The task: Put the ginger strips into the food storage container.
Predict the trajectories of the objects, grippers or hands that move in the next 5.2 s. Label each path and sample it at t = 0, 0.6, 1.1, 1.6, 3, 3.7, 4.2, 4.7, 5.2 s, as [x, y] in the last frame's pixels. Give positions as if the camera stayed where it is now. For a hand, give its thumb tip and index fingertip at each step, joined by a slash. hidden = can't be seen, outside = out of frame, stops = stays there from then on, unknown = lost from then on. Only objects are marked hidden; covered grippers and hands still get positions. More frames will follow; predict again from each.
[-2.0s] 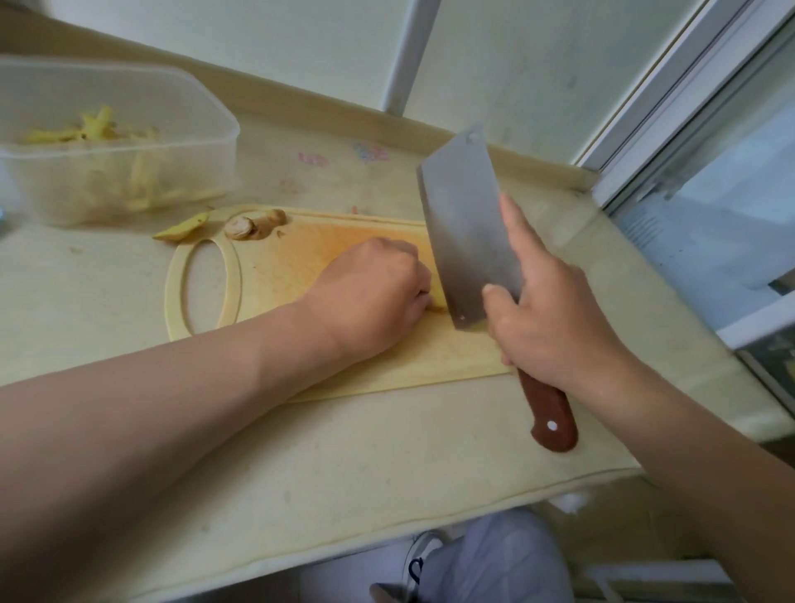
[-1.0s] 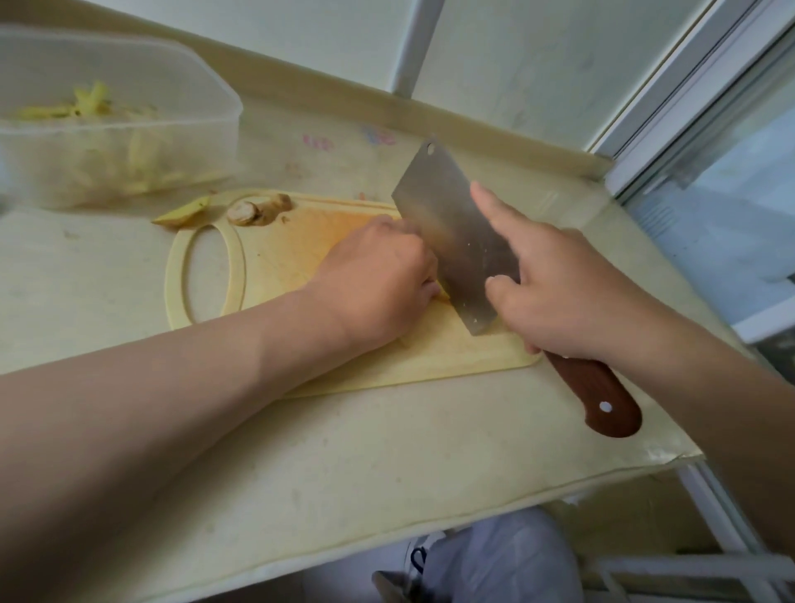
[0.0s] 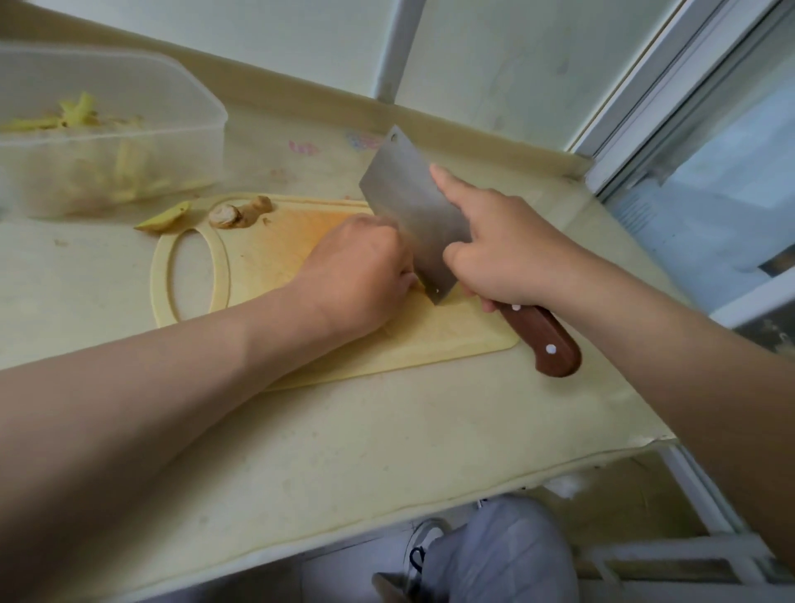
cleaver with wooden handle: [437, 236] [469, 275] [464, 268] [423, 224] [489, 299] [456, 266] [261, 98] [287, 122] [391, 188]
bunch of cut ginger strips: [417, 286] [417, 286] [417, 286] [417, 286] [446, 256] [444, 176] [187, 113] outside hidden
left hand: [414, 263]/[410, 267] [409, 262]/[404, 268] [400, 258]/[399, 271] [404, 262]/[410, 267] [409, 270]/[400, 275] [443, 223]/[406, 209] [222, 27]/[222, 70] outside/[61, 62] [178, 202]/[197, 203]
right hand: [459, 250]/[428, 153] [487, 278]/[458, 180] [486, 282]/[468, 178] [448, 242]/[420, 143] [497, 309]/[491, 233] [454, 274]/[454, 194] [265, 105]/outside [298, 135]/[277, 36] [397, 198]/[385, 109]

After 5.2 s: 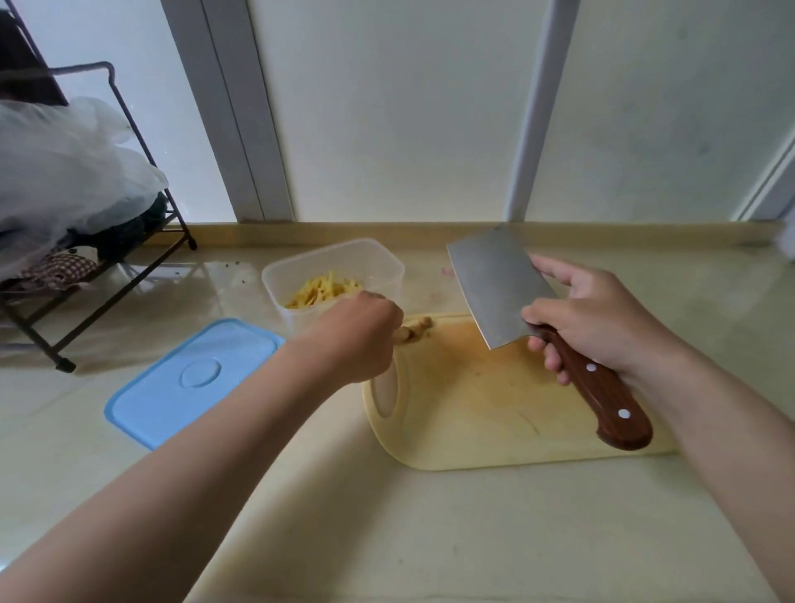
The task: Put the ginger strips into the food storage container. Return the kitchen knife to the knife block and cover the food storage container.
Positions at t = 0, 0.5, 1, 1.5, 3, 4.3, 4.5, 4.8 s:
cleaver with wooden handle: [522, 311] [607, 375] [611, 388] [610, 390] [613, 390] outside outside outside
left hand: [377, 331]/[386, 329] [501, 407]/[497, 403] [539, 406]/[523, 406] [516, 366]/[506, 369] [324, 249]/[319, 270] outside outside outside
right hand: [528, 317]/[511, 258] [623, 390]/[611, 315] [629, 404]/[616, 326] [630, 406]/[623, 328] [630, 405]/[617, 328] outside outside outside

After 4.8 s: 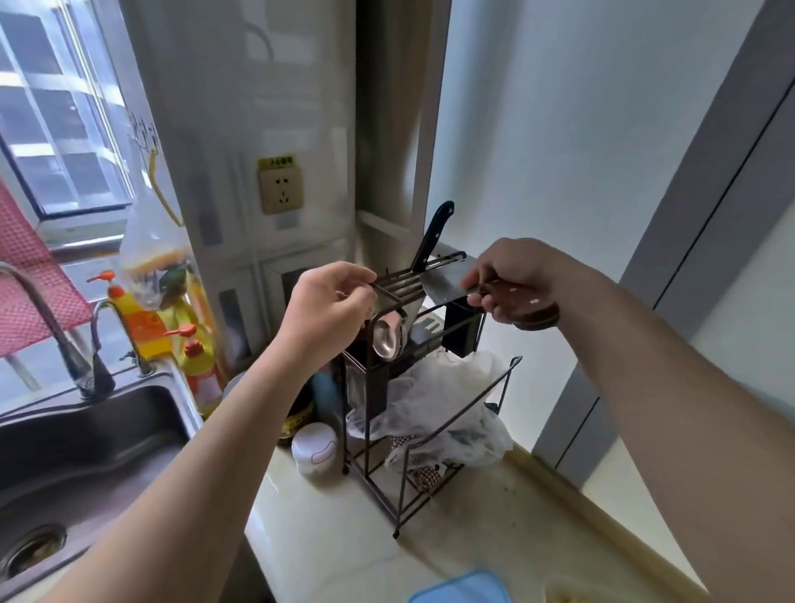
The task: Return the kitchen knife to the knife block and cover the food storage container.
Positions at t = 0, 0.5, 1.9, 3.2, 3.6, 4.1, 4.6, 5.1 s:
cleaver with wooden handle: [467, 286] [438, 211] [426, 298] stops
blue container lid: [462, 592] [462, 592] [462, 592] [459, 542] [614, 546] outside outside outside
left hand: [362, 288]/[378, 279] [350, 276]/[361, 265] [510, 510]/[521, 509] [427, 523]/[432, 499] [553, 524]/[565, 508] [666, 575]/[679, 583] [580, 583]/[614, 582] outside/[554, 576]
right hand: [483, 283]/[463, 288] [436, 205]/[438, 203] [554, 426]/[547, 424] outside outside outside outside outside

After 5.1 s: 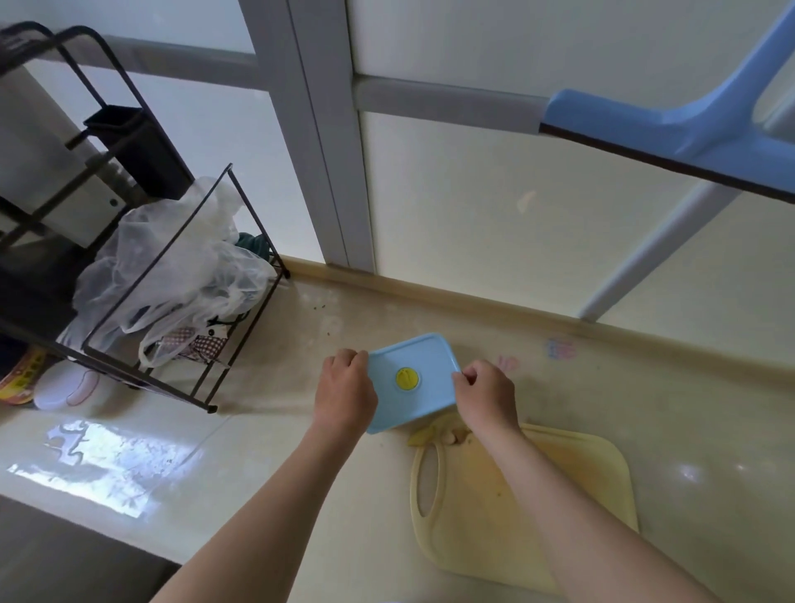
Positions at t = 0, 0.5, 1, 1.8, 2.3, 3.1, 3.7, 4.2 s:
left hand: [354, 382]/[358, 357] [424, 397]/[393, 344] [423, 395]/[391, 352] [346, 355]/[354, 354] [352, 351]/[356, 359] [397, 368]/[375, 346] [400, 367]/[378, 335] [423, 459]/[437, 423]
right hand: [461, 374]/[462, 388] [425, 375]/[434, 330] [420, 381]/[432, 341] [446, 338]/[439, 345] [438, 338]/[439, 347] [424, 343]/[428, 324] [430, 341]/[438, 328] [483, 443]/[472, 418]

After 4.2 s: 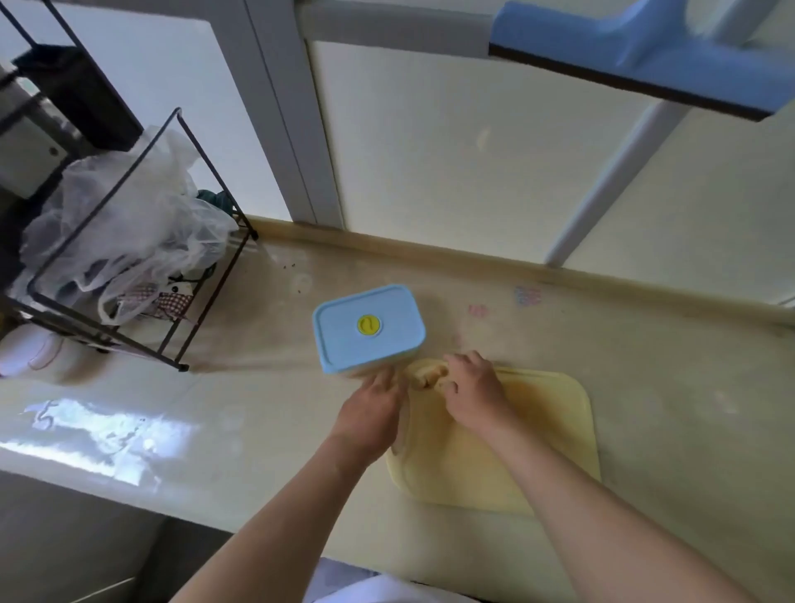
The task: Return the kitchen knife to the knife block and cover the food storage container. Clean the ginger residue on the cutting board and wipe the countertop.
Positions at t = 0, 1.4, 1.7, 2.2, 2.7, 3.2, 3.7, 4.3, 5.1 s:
yellow cutting board: [493, 435] [489, 435] [485, 432] [483, 440] [404, 443] [216, 534] outside outside outside
brown ginger scraps: [436, 374] [476, 428] [476, 428] [476, 428] [476, 428] [476, 428] [476, 428] [476, 428] outside
left hand: [395, 402]/[408, 368] [446, 414]/[445, 401] [412, 414]/[399, 393] [402, 411]/[393, 409] [275, 435]/[268, 435] outside outside outside outside
right hand: [453, 385]/[444, 364] [578, 464]/[588, 455] [587, 455]/[598, 452] [588, 445]/[595, 448] [507, 417]/[500, 422] [301, 446]/[303, 447] [78, 570]/[79, 573] outside outside

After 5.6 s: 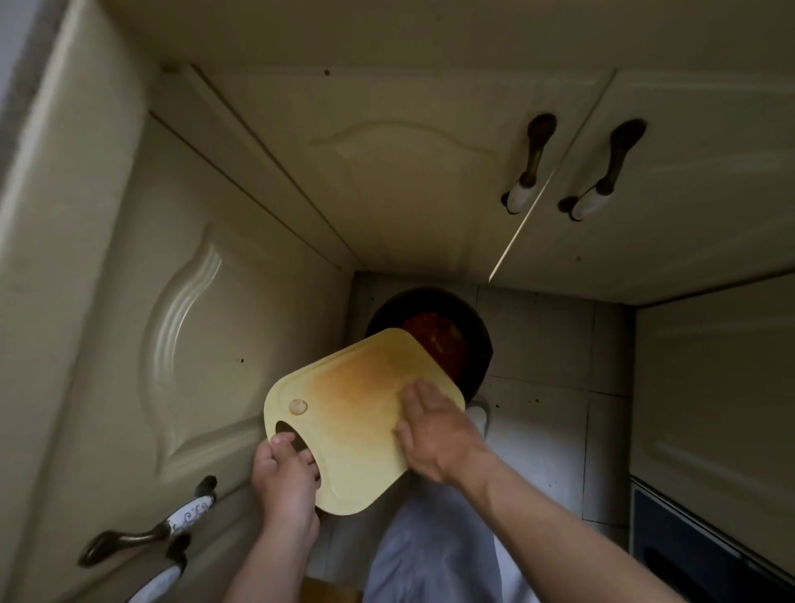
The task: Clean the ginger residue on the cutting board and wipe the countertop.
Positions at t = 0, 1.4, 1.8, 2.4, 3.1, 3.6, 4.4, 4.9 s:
yellow cutting board: [363, 416] [371, 408] [360, 404] [358, 383] [452, 409] outside outside hidden
left hand: [278, 436]/[297, 432] [284, 414]/[306, 415] [282, 408]/[304, 410] [276, 401]/[297, 398] [276, 364]/[321, 386] unknown
right hand: [399, 417]/[407, 378] [339, 401]/[341, 359] [357, 419]/[361, 380] [391, 417]/[399, 376] [575, 420]/[604, 378] unknown

